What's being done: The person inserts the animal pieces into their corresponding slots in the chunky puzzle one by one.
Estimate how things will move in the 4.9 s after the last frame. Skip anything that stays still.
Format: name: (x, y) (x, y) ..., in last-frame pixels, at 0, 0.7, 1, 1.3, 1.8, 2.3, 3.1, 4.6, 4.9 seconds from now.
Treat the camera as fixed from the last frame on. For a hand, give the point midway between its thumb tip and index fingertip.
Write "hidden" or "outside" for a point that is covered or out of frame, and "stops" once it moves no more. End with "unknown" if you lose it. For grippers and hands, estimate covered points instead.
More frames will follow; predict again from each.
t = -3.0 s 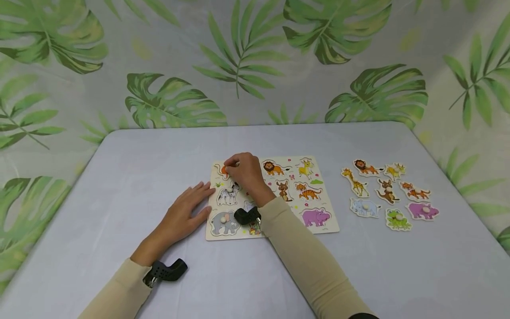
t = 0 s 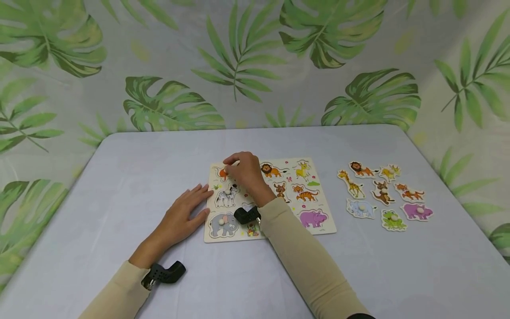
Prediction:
right hand: (229, 165) (231, 161) (233, 159) (233, 159) (243, 159) (262, 160) (285, 163) (322, 167) (331, 166)

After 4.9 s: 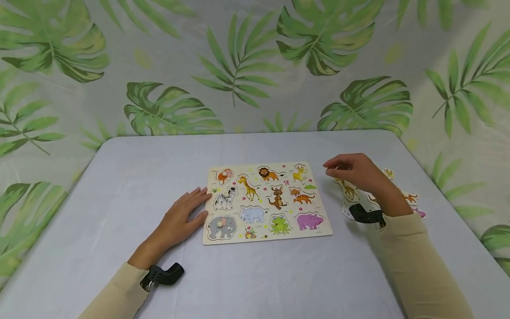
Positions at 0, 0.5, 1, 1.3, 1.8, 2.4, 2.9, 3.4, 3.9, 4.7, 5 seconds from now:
yellow giraffe puzzle piece: (347, 191) (347, 191) (347, 191) (347, 191) (347, 191) (347, 188) (347, 188) (347, 189) (346, 187) (339, 182) (335, 181)
right hand: (327, 169) (339, 169) (344, 173) (346, 175) (346, 180) (346, 183) (345, 185) (346, 185) (345, 183) (339, 178) (337, 178)

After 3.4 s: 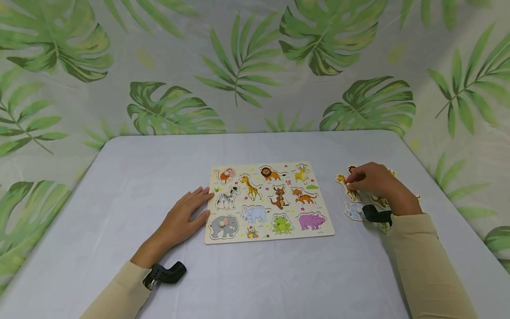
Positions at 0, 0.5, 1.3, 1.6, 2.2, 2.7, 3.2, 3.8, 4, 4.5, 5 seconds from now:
yellow giraffe puzzle piece: (350, 189) (348, 187) (341, 182) (338, 181) (333, 181) (329, 181) (324, 180) (318, 181) (315, 181) (313, 181) (308, 182)
right hand: (348, 185) (348, 183) (342, 178) (339, 178) (335, 177) (331, 178) (326, 177) (320, 177) (318, 178) (314, 177) (310, 178)

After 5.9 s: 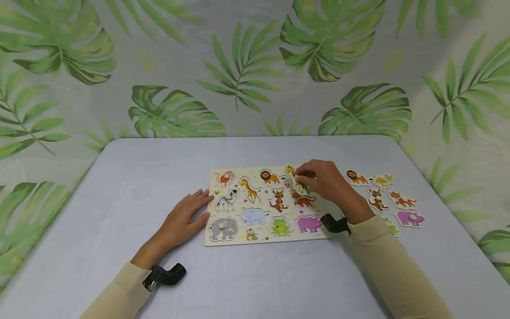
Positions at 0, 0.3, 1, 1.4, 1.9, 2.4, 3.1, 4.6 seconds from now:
yellow giraffe puzzle piece: (297, 180) (292, 178) (280, 172) (272, 170) (265, 169) (261, 170) (258, 175) (251, 186)
right hand: (299, 178) (294, 175) (281, 169) (273, 167) (266, 165) (263, 167) (259, 172) (253, 184)

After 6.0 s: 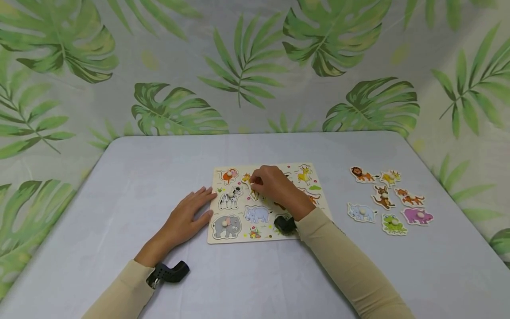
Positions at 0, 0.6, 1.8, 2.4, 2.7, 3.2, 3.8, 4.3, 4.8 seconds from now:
right hand: (254, 185) (254, 185) (256, 183) (260, 177) (262, 175) (262, 173) (286, 172) (308, 171) (329, 164)

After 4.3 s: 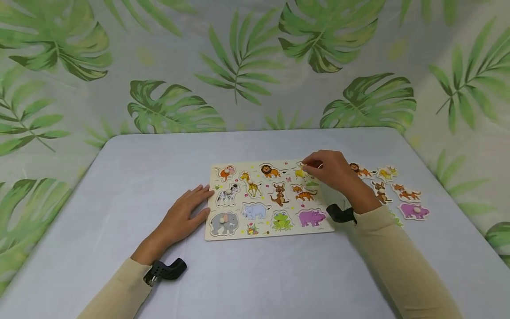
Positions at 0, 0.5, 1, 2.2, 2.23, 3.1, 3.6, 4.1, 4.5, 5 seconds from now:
right hand: (306, 167) (326, 161) (336, 157) (351, 155) (351, 155) (359, 158) (361, 160) (362, 163) stops

